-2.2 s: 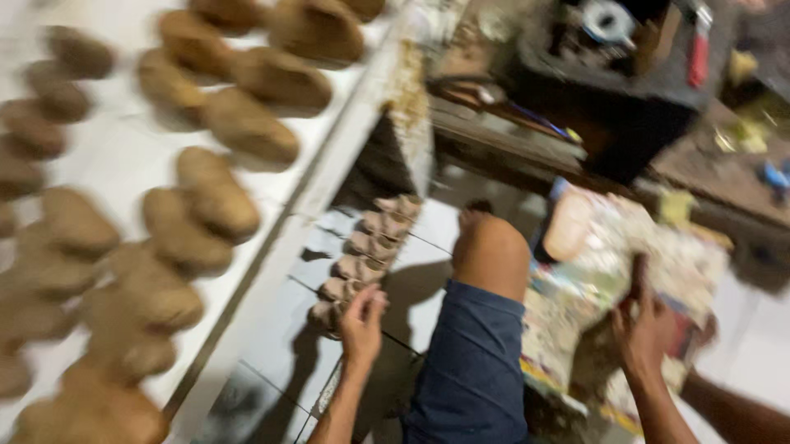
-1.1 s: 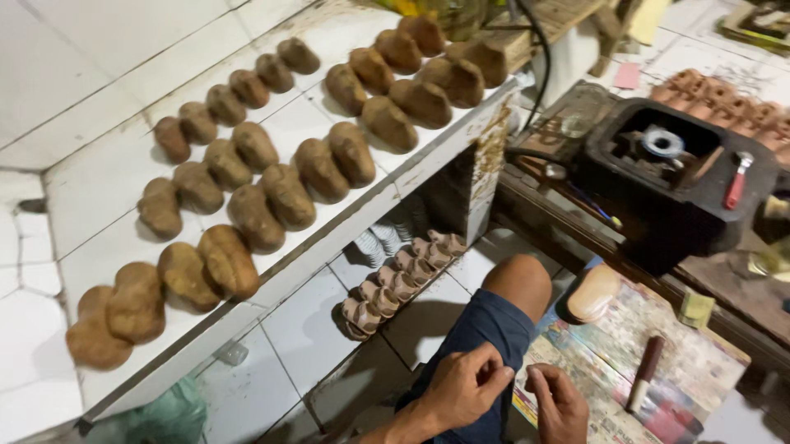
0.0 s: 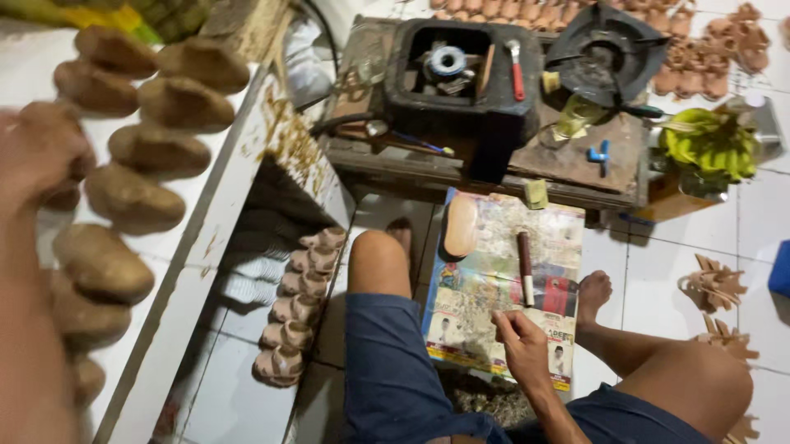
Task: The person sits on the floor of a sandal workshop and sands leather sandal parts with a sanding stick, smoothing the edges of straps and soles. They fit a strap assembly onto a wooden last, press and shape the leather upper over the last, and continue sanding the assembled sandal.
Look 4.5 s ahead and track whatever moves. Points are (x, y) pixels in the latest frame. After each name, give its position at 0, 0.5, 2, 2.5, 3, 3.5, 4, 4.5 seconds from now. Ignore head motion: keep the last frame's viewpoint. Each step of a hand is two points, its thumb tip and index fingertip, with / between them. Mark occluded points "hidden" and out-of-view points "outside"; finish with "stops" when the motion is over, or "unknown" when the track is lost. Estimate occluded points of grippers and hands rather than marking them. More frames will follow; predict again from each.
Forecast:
wooden shoe last: (59, 133) hidden (499, 295) (499, 295) (499, 295) (499, 295) (501, 293) (488, 270)
wooden shoe last: (59, 191) hidden (468, 299) stops
tan insole: (460, 226) (460, 226) (467, 226) (545, 208) (501, 70) (490, 73) stops
pinkish insole: (486, 72) (486, 72) (486, 72) (493, 66) (437, 163) (435, 174) (458, 214) (462, 280)
left hand: (107, 125)/(96, 108) (148, 157)/(134, 150) (486, 223)/(483, 193) (521, 58)/(490, 27) (443, 160)/(442, 147) (429, 164)/(431, 159) (451, 209)/(443, 184) (507, 309)/(455, 252)
right hand: (492, 304)/(488, 314) (494, 302)/(490, 314) (499, 267)/(506, 253) (540, 219)/(536, 217) (488, 76)/(494, 74) (472, 76)/(510, 58) (484, 304)/(523, 275) (499, 320)/(518, 281)

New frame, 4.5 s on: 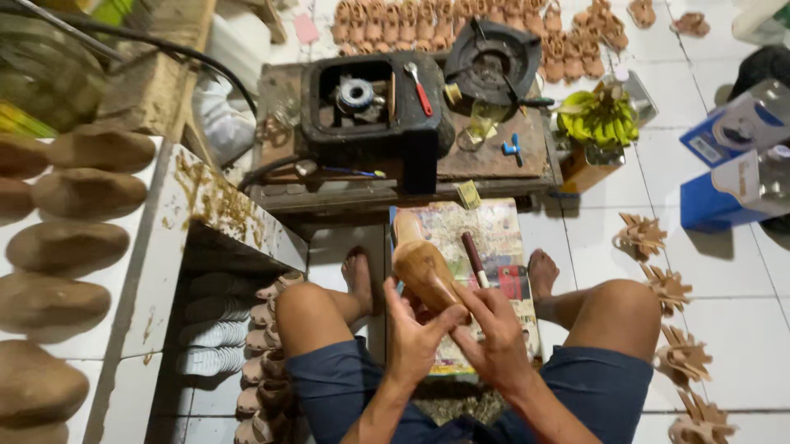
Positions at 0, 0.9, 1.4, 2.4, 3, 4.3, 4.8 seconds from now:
wooden shoe last: (428, 279) (475, 310) (555, 406) (582, 319) (659, 432) (448, 341) (475, 304)
pinkish insole: (413, 294) (495, 313) (552, 352) (566, 279) (644, 398) (436, 312) hidden
tan leather strap upper: (701, 422) (701, 422) (701, 422) (701, 422) (701, 422) (701, 422) (471, 256)
left hand: (455, 309)/(399, 269) (486, 334)/(446, 268) outside/(542, 346) (564, 360)/(511, 272) outside/(620, 381) (458, 362)/(427, 313) (488, 334)/(491, 280)
right hand: (452, 322)/(458, 281) (534, 317)/(498, 289) (589, 368)/(544, 359) (567, 366)/(604, 336) (692, 398)/(719, 400) (508, 264)/(520, 251) (473, 252)/(478, 244)

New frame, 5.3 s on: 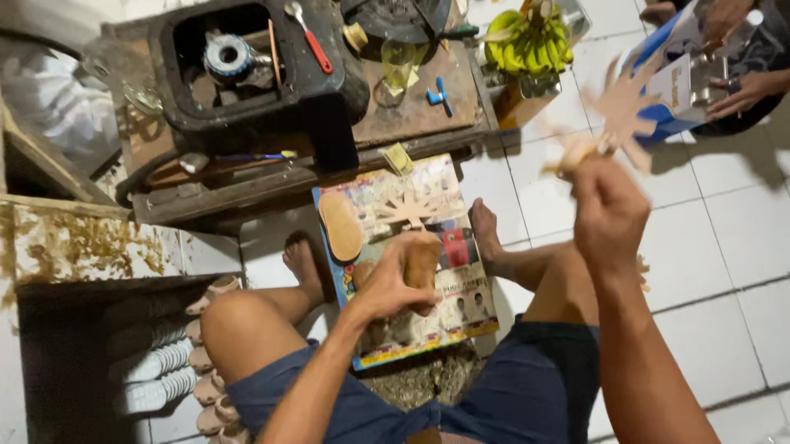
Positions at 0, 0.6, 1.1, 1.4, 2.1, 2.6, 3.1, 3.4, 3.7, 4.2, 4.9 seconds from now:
wooden shoe last: (421, 270) (435, 305) (436, 302) (411, 294) (406, 299) (415, 328) (432, 387) (417, 375) (433, 391) (432, 314) (430, 300)
tan leather strap upper: (611, 117) (481, 259) (481, 247) (460, 246) (380, 283) (393, 265) (404, 315) (388, 303) (400, 331) (415, 272) (403, 283)
left hand: (444, 291)/(422, 227) (477, 378)/(405, 265) (480, 382)/(407, 262) (437, 341)/(373, 248) (399, 332)/(399, 311) (434, 342)/(436, 318) (442, 404)/(443, 340) (413, 377)/(421, 344) (432, 402)/(436, 358) (458, 309)/(454, 286) (399, 328)/(406, 315)
right hand: (578, 162)/(568, 173) (449, 340)/(480, 305) (455, 337)/(483, 301) (471, 321)/(485, 307) (432, 371)/(434, 359) (431, 356)/(449, 325) (452, 348)/(461, 312) (449, 393)/(442, 364) (460, 407)/(448, 385) (440, 311)/(440, 290) (436, 356)/(440, 328)

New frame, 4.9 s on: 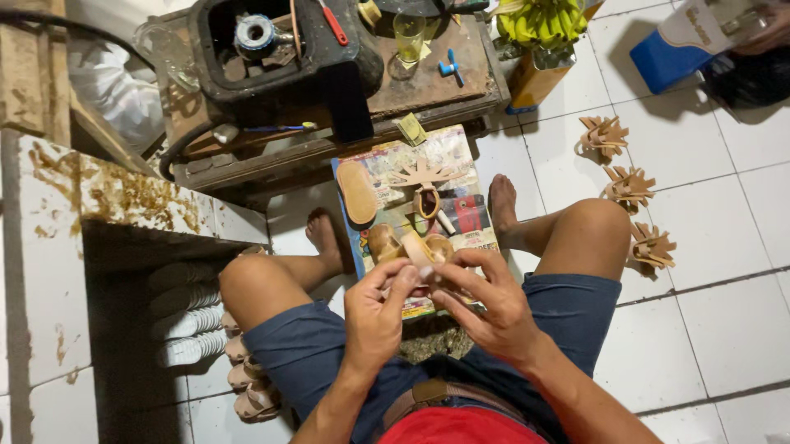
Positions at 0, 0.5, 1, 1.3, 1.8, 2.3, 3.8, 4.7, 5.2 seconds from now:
wooden shoe last: (438, 249) (438, 249) (438, 249) (438, 249) (438, 249) (438, 249) (438, 249) (410, 270) (389, 276)
pinkish insole: hidden hidden hidden hidden hidden hidden hidden (389, 232) (361, 227)
tan leather strap upper: (422, 261) (429, 313) (433, 296) (441, 303) (445, 224) (413, 239) (479, 269) (557, 211) (494, 244)
left hand: (409, 272)/(416, 263) (396, 254)/(410, 250) (423, 292)/(420, 268) (415, 294)/(422, 278) (397, 284)/(396, 271) (426, 279)/(430, 276) (433, 268)/(447, 260) (417, 303)/(373, 246) (399, 320)/(350, 237)
right hand: (443, 296)/(445, 267) (448, 322)/(444, 306) (441, 298)/(451, 242) (447, 311)/(459, 300) (457, 308)/(463, 293) (438, 296)/(444, 277) (487, 287)/(491, 274) (579, 268)/(563, 257) (552, 257)/(535, 260)

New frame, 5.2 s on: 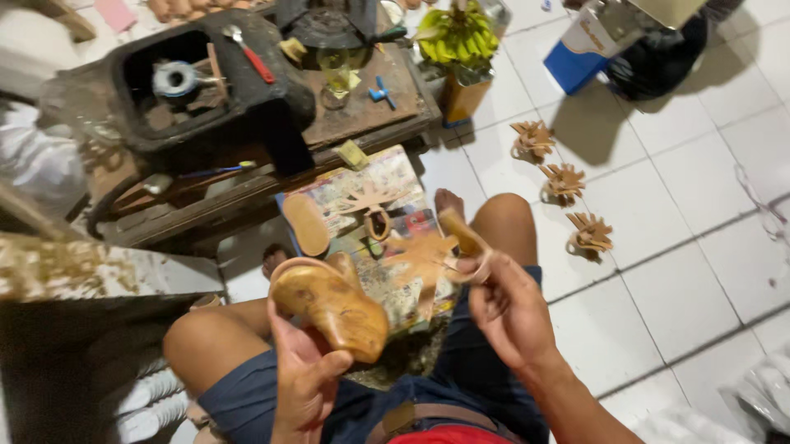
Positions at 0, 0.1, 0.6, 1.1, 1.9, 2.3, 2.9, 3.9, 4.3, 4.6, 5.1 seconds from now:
wooden shoe last: (331, 311) (326, 303) (391, 272) (376, 270) (444, 369) (465, 376) (385, 283) (365, 291) (365, 306) (379, 336) (392, 382)
pinkish insole: (300, 264) (294, 252) (361, 214) (354, 217) (443, 309) (457, 318) (364, 228) hidden hidden hidden hidden
tan leather strap upper: (438, 259) (442, 277) (464, 266) (459, 274) (494, 362) (506, 368) (467, 281) (345, 289) (348, 273) (367, 285) (392, 336)
left hand: (349, 353)/(292, 275) (350, 343)/(290, 264) (429, 317)/(344, 228) (413, 311)/(349, 226) outside/(435, 304) (463, 435)/(443, 309) (430, 329)/(350, 239) (367, 303)/(362, 280) (384, 316)/(390, 293) (392, 337)/(386, 305) (413, 397)/(401, 341)
right hand: (492, 263)/(478, 268) (443, 298)/(444, 290) (423, 294)/(446, 252) (413, 293)/(428, 254) (492, 325)/(416, 319) (488, 326)/(425, 322) (420, 305)/(444, 261) (388, 331)/(385, 314) (384, 337)/(394, 325) (409, 325)/(403, 311) (421, 339)/(429, 300)

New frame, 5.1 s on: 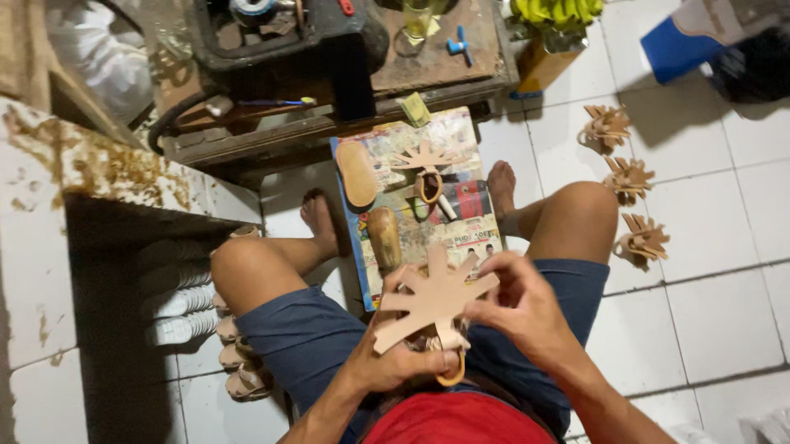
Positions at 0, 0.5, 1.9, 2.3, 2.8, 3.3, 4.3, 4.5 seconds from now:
wooden shoe last: (442, 345) (440, 390) (440, 408) (442, 418) (444, 417) (444, 421) stops
tan leather strap upper: (437, 300) (434, 360) (436, 391) (436, 393) (449, 408) (449, 411) (440, 394) (437, 395)
left hand: (451, 363)/(447, 306) (454, 427)/(431, 327) (418, 393)/(425, 374) (433, 421)/(425, 382) (441, 437)/(431, 381) (441, 436)/(432, 383) (438, 420)/(429, 378) (441, 422)/(431, 376)
right hand: (466, 308)/(480, 272) (447, 369)/(456, 357) (448, 407)/(443, 380) (449, 409)/(434, 371) (467, 371)/(418, 356) (465, 376)/(402, 370) (453, 413)/(444, 344) (447, 417)/(432, 389)

